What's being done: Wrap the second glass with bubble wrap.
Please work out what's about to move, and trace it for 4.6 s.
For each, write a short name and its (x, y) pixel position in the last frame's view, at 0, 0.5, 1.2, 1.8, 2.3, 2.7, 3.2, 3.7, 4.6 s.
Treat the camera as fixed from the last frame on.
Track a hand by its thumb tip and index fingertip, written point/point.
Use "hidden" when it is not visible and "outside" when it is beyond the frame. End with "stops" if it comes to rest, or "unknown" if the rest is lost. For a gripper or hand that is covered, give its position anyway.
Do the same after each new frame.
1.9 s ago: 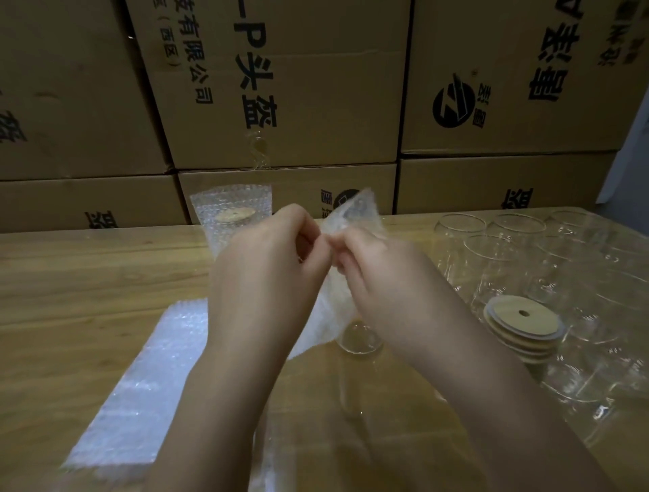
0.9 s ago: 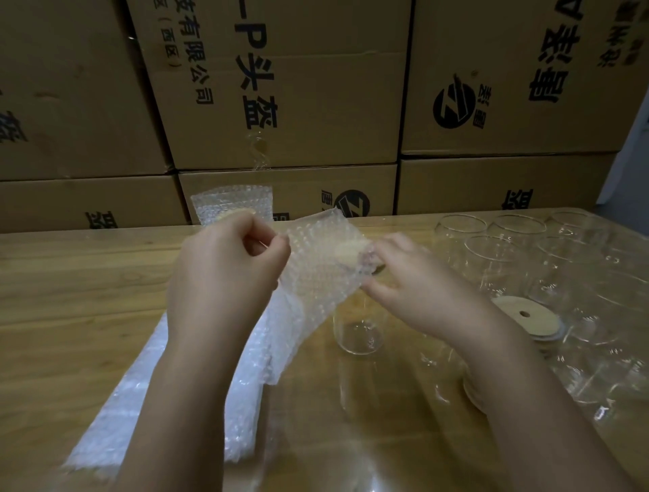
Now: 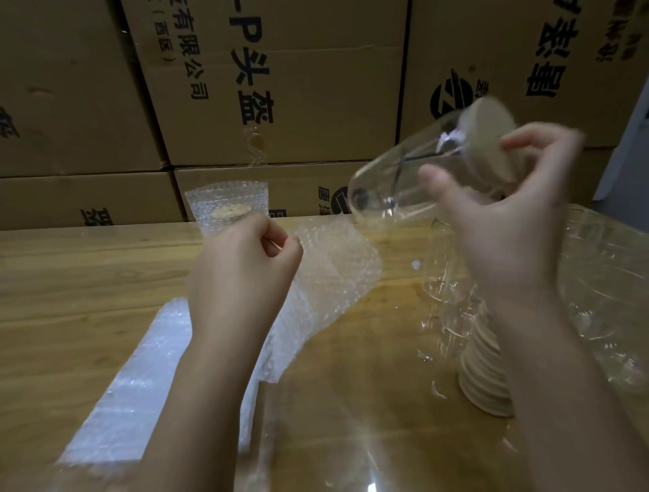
bubble wrap bag: (314, 286) (308, 291) (359, 309) (346, 330) (351, 327) (345, 320) (334, 317) (338, 324) (337, 333)
clear glass with wooden lid: (431, 167) (373, 199) (364, 276) (347, 315) (353, 314) (346, 317) (340, 324) (336, 329) (337, 329)
left hand: (292, 232)/(291, 247) (275, 227)/(271, 250) (320, 230)/(320, 243) (318, 246)/(326, 258) (341, 281)/(318, 289) (321, 273)/(313, 294) (275, 252)/(276, 269) (343, 295)/(337, 258) (339, 295)/(337, 295)
right hand: (425, 163)/(507, 136) (407, 169)/(457, 141) (338, 264)/(368, 211) (319, 303)/(350, 263) (340, 273)/(357, 256) (343, 247)/(356, 236) (379, 207)/(387, 244) (357, 241)/(348, 241) (330, 291)/(335, 243)

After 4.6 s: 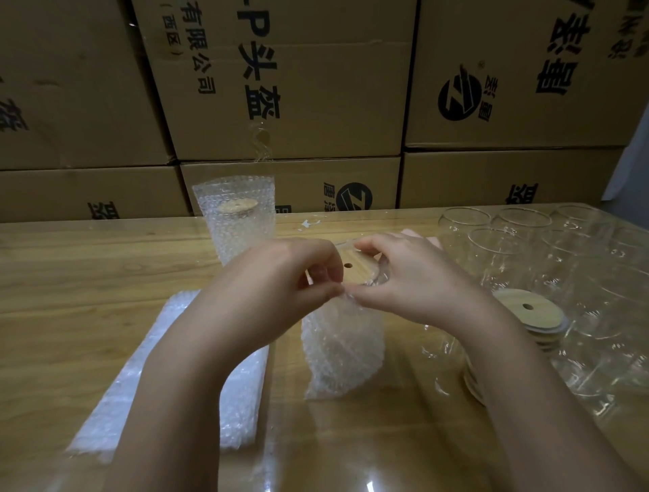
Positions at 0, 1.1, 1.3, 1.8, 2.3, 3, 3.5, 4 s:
bubble wrap bag: (345, 327) (338, 309) (336, 304) (329, 306) (328, 305) (328, 300) (322, 294) (359, 264)
clear glass with wooden lid: (345, 323) (340, 319) (337, 314) (331, 320) (329, 319) (328, 316) (323, 307) (358, 280)
left hand: (348, 289)/(346, 289) (299, 256)/(293, 264) (291, 239)/(287, 244) (287, 244)/(284, 246) (271, 244)/(276, 246) (333, 330)/(316, 237) (324, 295)/(309, 248) (299, 308)/(308, 311)
right hand: (338, 285)/(343, 238) (400, 226)/(395, 231) (401, 228)/(399, 234) (381, 249)/(378, 253) (388, 238)/(385, 242) (380, 232)/(376, 218) (326, 330)/(327, 262) (335, 272)/(376, 239)

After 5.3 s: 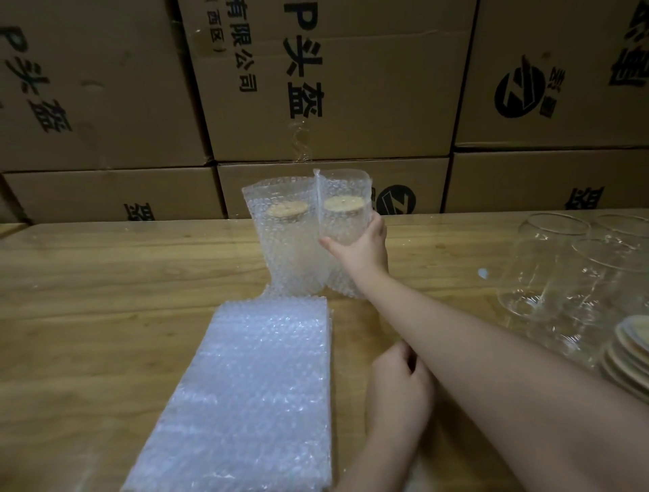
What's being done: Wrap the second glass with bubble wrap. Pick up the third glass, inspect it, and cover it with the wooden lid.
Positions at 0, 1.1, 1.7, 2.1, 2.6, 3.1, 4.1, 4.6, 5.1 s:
clear glass: (586, 299) (586, 299) (586, 299) (583, 303) (477, 289) (406, 306) (412, 314) (407, 323) (399, 311)
left hand: (429, 352)/(430, 364) (415, 344)/(413, 330) (420, 348)/(434, 352) (413, 350)/(426, 347) (409, 322)/(407, 310) (374, 304)/(368, 302) (390, 314)/(351, 286) (378, 317)/(365, 296) (369, 311)/(350, 296)
right hand: (320, 233)/(370, 208) (360, 274)/(386, 255) (412, 343)/(403, 340) (541, 261)/(577, 244) (508, 253)/(477, 253) (460, 307)/(474, 286) (454, 307)/(461, 275) (469, 294)/(444, 279) (458, 299)/(446, 300)

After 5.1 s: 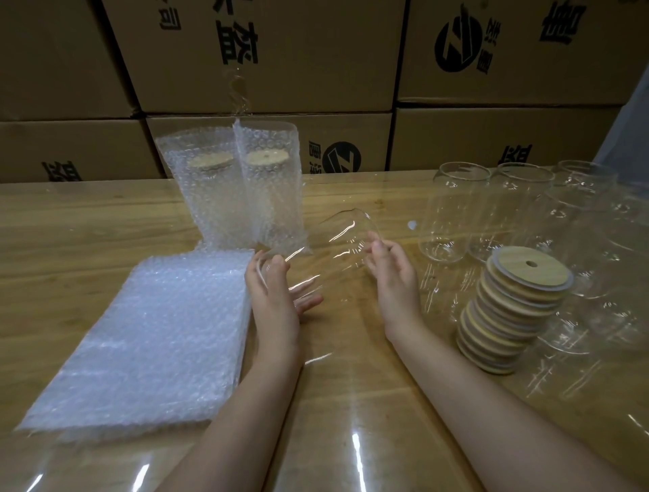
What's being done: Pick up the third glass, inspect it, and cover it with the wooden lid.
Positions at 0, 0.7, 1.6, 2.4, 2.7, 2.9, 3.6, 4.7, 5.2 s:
clear glass: (319, 258) (331, 263) (330, 261) (361, 235) (355, 240) (347, 249) (362, 243) (332, 254) (340, 252)
left hand: (280, 256)/(271, 245) (276, 254)/(286, 250) (283, 254)/(279, 241) (308, 264)/(319, 251) (294, 254)/(316, 253) (286, 255)/(312, 255) (317, 256)/(323, 246) (336, 265)/(307, 227) (324, 259)/(308, 229)
right hand: (372, 244)/(362, 245) (396, 232)/(357, 241) (371, 228)/(372, 226) (352, 251)/(383, 229) (342, 252)/(367, 232) (338, 264)/(361, 232) (371, 242)/(386, 219) (340, 259)/(323, 232) (368, 234)/(344, 224)

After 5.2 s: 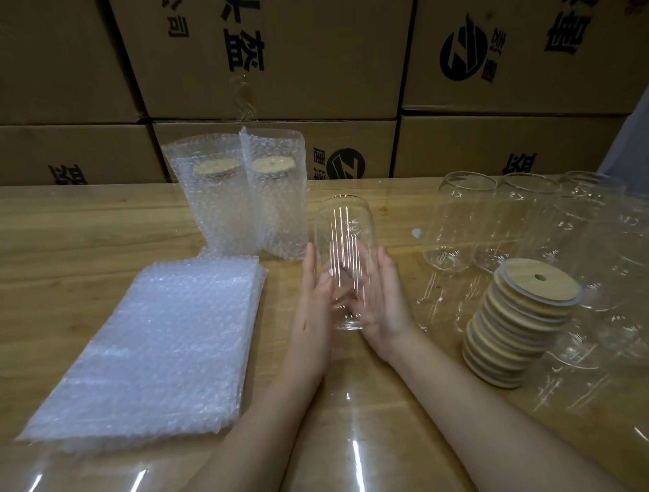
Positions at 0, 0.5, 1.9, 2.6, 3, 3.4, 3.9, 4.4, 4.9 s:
clear glass: (346, 262) (337, 270) (354, 264) (325, 262) (340, 275) (334, 264) (329, 251) (341, 251) (326, 253)
left hand: (330, 270)/(313, 238) (341, 283)/(341, 246) (300, 263)/(345, 266) (276, 264)/(314, 269) (289, 264)/(325, 269) (292, 263)/(331, 267) (301, 269)/(323, 253) (342, 291)/(305, 248) (339, 294)/(297, 254)
right hand: (374, 244)/(349, 233) (347, 257)/(353, 232) (383, 214)/(380, 203) (339, 232)/(343, 189) (346, 237)/(323, 218) (336, 231)/(363, 180) (303, 294)/(349, 228) (309, 294)/(360, 240) (345, 324)/(358, 304)

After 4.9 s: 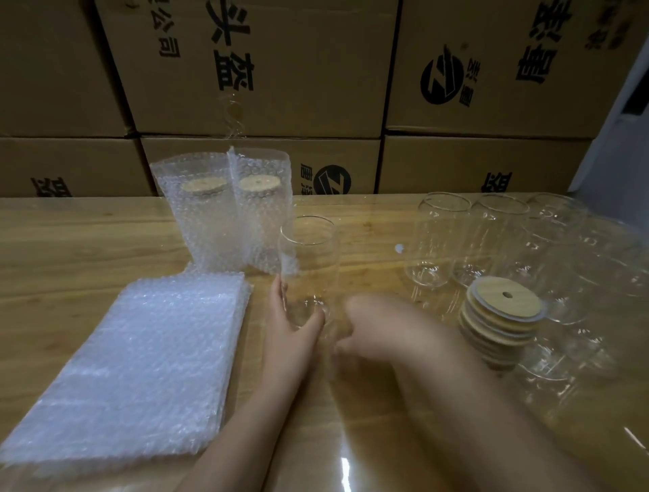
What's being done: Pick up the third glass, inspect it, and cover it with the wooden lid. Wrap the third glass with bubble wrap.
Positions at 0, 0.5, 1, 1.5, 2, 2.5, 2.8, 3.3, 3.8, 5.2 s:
clear glass: (309, 270) (326, 274) (323, 273) (334, 284) (335, 285) (336, 289) (335, 287) (337, 289) (335, 290) (332, 291)
round wooden lid: (506, 298) (504, 296) (481, 267) (356, 226) (338, 235) (337, 238) (336, 236) (340, 238) (335, 236) (335, 235)
bubble wrap bag: (145, 363) (145, 363) (145, 363) (145, 363) (145, 363) (145, 363) (145, 363) (145, 363) (134, 360) (233, 216)
left hand: (321, 310)/(281, 271) (341, 315)/(288, 264) (346, 317)/(300, 272) (361, 330)/(323, 284) (360, 329)/(322, 281) (331, 306)/(313, 271) (344, 287)/(313, 251) (366, 230)/(344, 207) (271, 260)/(268, 272) (172, 159)/(199, 171)
right hand: (327, 340)/(339, 320) (459, 313)/(444, 251) (441, 283)/(437, 240) (332, 232)/(362, 207) (328, 248)/(340, 236) (317, 294)/(349, 240) (308, 308)/(345, 246) (311, 310)/(341, 248) (307, 308)/(346, 248) (344, 178)/(382, 106)

